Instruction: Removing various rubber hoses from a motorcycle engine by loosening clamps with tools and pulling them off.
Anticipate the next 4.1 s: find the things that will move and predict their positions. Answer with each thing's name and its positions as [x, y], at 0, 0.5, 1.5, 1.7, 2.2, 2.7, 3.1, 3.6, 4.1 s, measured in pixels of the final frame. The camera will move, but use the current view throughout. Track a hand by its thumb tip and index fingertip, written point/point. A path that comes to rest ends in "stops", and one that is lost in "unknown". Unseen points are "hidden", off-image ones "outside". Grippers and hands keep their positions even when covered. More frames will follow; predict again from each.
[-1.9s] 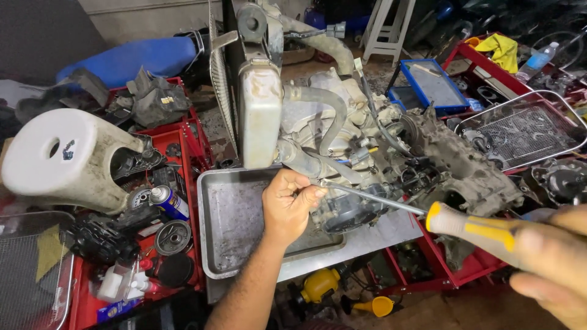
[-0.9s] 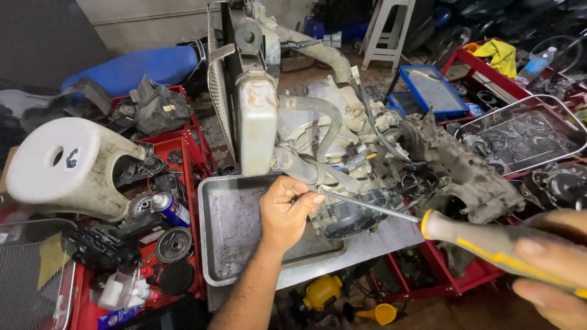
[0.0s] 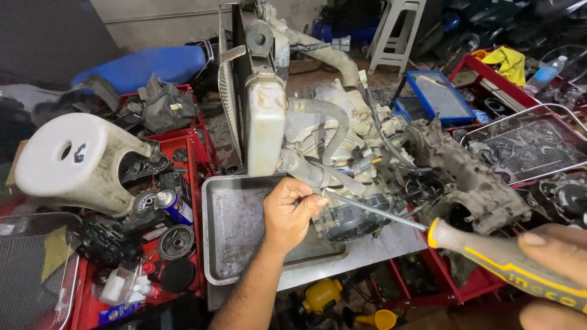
yellow and grey screwdriver: hidden [513, 228] [362, 175] [353, 168] [352, 173] [352, 178] [357, 175] [407, 164] [400, 183]
sensor wire with connector: [341, 176] [341, 176] hidden hidden hidden hidden hidden hidden [297, 176]
left hand: [323, 198]/[310, 195] [346, 204]/[308, 197] [328, 180]/[307, 195] [337, 182]/[318, 183] [331, 188]/[299, 199] [324, 189]/[301, 194] [308, 185]/[301, 168] [300, 170]/[289, 158] [287, 182]/[285, 174]

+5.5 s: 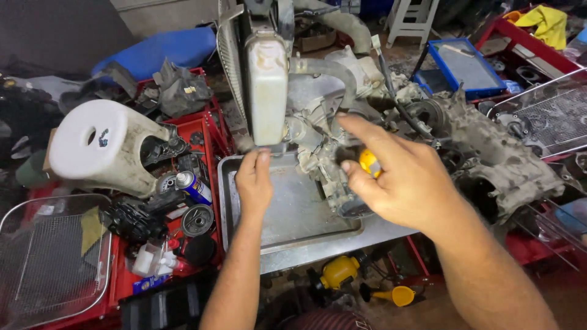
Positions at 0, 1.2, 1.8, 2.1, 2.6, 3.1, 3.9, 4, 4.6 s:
yellow and grey screwdriver: [370, 163] [421, 198] [464, 258] [453, 284] [430, 309] [410, 324] [424, 318] [430, 292] [385, 165]
sensor wire with connector: [268, 149] hidden [280, 166] [277, 175] [271, 191] stops
left hand: [261, 155]/[268, 154] [315, 157]/[309, 162] [280, 173]/[274, 176] [331, 159]/[342, 161] [318, 133]/[326, 130] [311, 133]/[319, 126] [278, 159]/[343, 133] [292, 144]/[337, 118] [300, 154]/[298, 116]
right hand: [348, 169]/[344, 119] [397, 194]/[399, 177] [445, 247]/[452, 233] [436, 271]/[444, 259] [415, 293]/[423, 283] [396, 308]/[405, 300] [410, 303]/[418, 294] [415, 279]/[419, 268] [368, 160]/[366, 144]

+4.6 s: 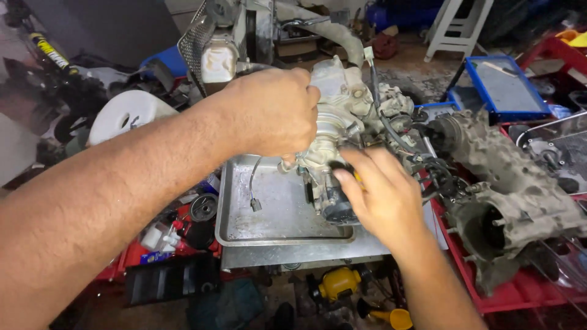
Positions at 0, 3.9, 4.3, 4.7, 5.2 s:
right hand: [341, 171]/[341, 155] outside unknown

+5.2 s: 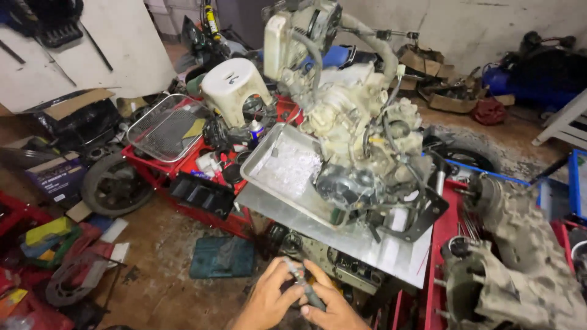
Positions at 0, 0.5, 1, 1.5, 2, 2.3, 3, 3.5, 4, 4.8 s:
grey-handled needle-nose pliers: [304, 284] [330, 197] [342, 169] [363, 140] [359, 140] [357, 143] [361, 141] [363, 131] [359, 128] [356, 128]
left hand: [302, 280]/[302, 271] [322, 200]/[326, 183] [317, 159]/[324, 139] [313, 103]/[310, 99] [313, 94]/[334, 88] [315, 96]/[327, 88] [317, 95]/[313, 89] [317, 97]/[309, 92] [314, 95]/[310, 92] [313, 102]/[310, 88]
right hand: [301, 304]/[297, 296] [323, 213]/[316, 196] [325, 180]/[324, 191] [351, 152]/[360, 147] [352, 162]/[368, 149] [351, 164]/[369, 157] [355, 163]/[368, 150] [368, 140]/[378, 141] [362, 136]/[373, 138] [356, 142]/[365, 136]

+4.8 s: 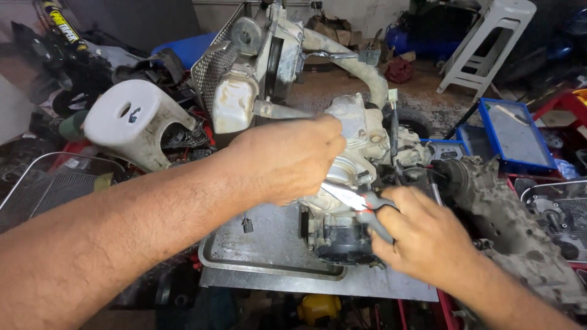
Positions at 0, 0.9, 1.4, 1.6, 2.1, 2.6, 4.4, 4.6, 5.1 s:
grey-handled needle-nose pliers: [365, 204] [356, 201] [386, 207] [402, 226] [429, 274] outside [358, 225] [356, 225] [348, 221]
left hand: [296, 185]/[283, 163] [300, 194]/[287, 162] [278, 187]/[299, 159] [273, 192]/[307, 163] [239, 253]/[215, 223] outside outside outside [282, 220]/[271, 191]
right hand: [373, 226]/[385, 216] [368, 225]/[379, 216] [392, 255]/[410, 224] [409, 278]/[425, 246] [425, 317]/[424, 296] outside [371, 297]/[376, 227] [371, 297]/[377, 231] [363, 303]/[393, 244]

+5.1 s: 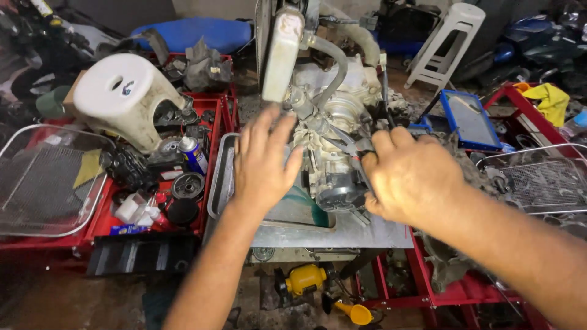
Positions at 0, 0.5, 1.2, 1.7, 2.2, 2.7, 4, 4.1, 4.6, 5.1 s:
grey-handled needle-nose pliers: [354, 149] [348, 154] [346, 149] [347, 148] [345, 146] [342, 144] [349, 150] [349, 150] [352, 149] [359, 149]
left hand: [303, 147]/[297, 122] [315, 143]/[317, 101] [328, 139]/[313, 106] [332, 143]/[314, 105] [331, 142]/[313, 103] [335, 144]/[312, 105] [330, 143]/[311, 105] [330, 143]/[310, 105] [331, 143]/[312, 105] [304, 140]/[307, 116]
right hand: [368, 208]/[387, 164] [362, 209]/[370, 173] [362, 209]/[368, 167] [363, 207]/[372, 175] [362, 199]/[371, 162] [348, 203]/[372, 169] [366, 206]/[360, 160] [366, 209]/[361, 162] [381, 201]/[365, 163] [369, 198]/[365, 156]

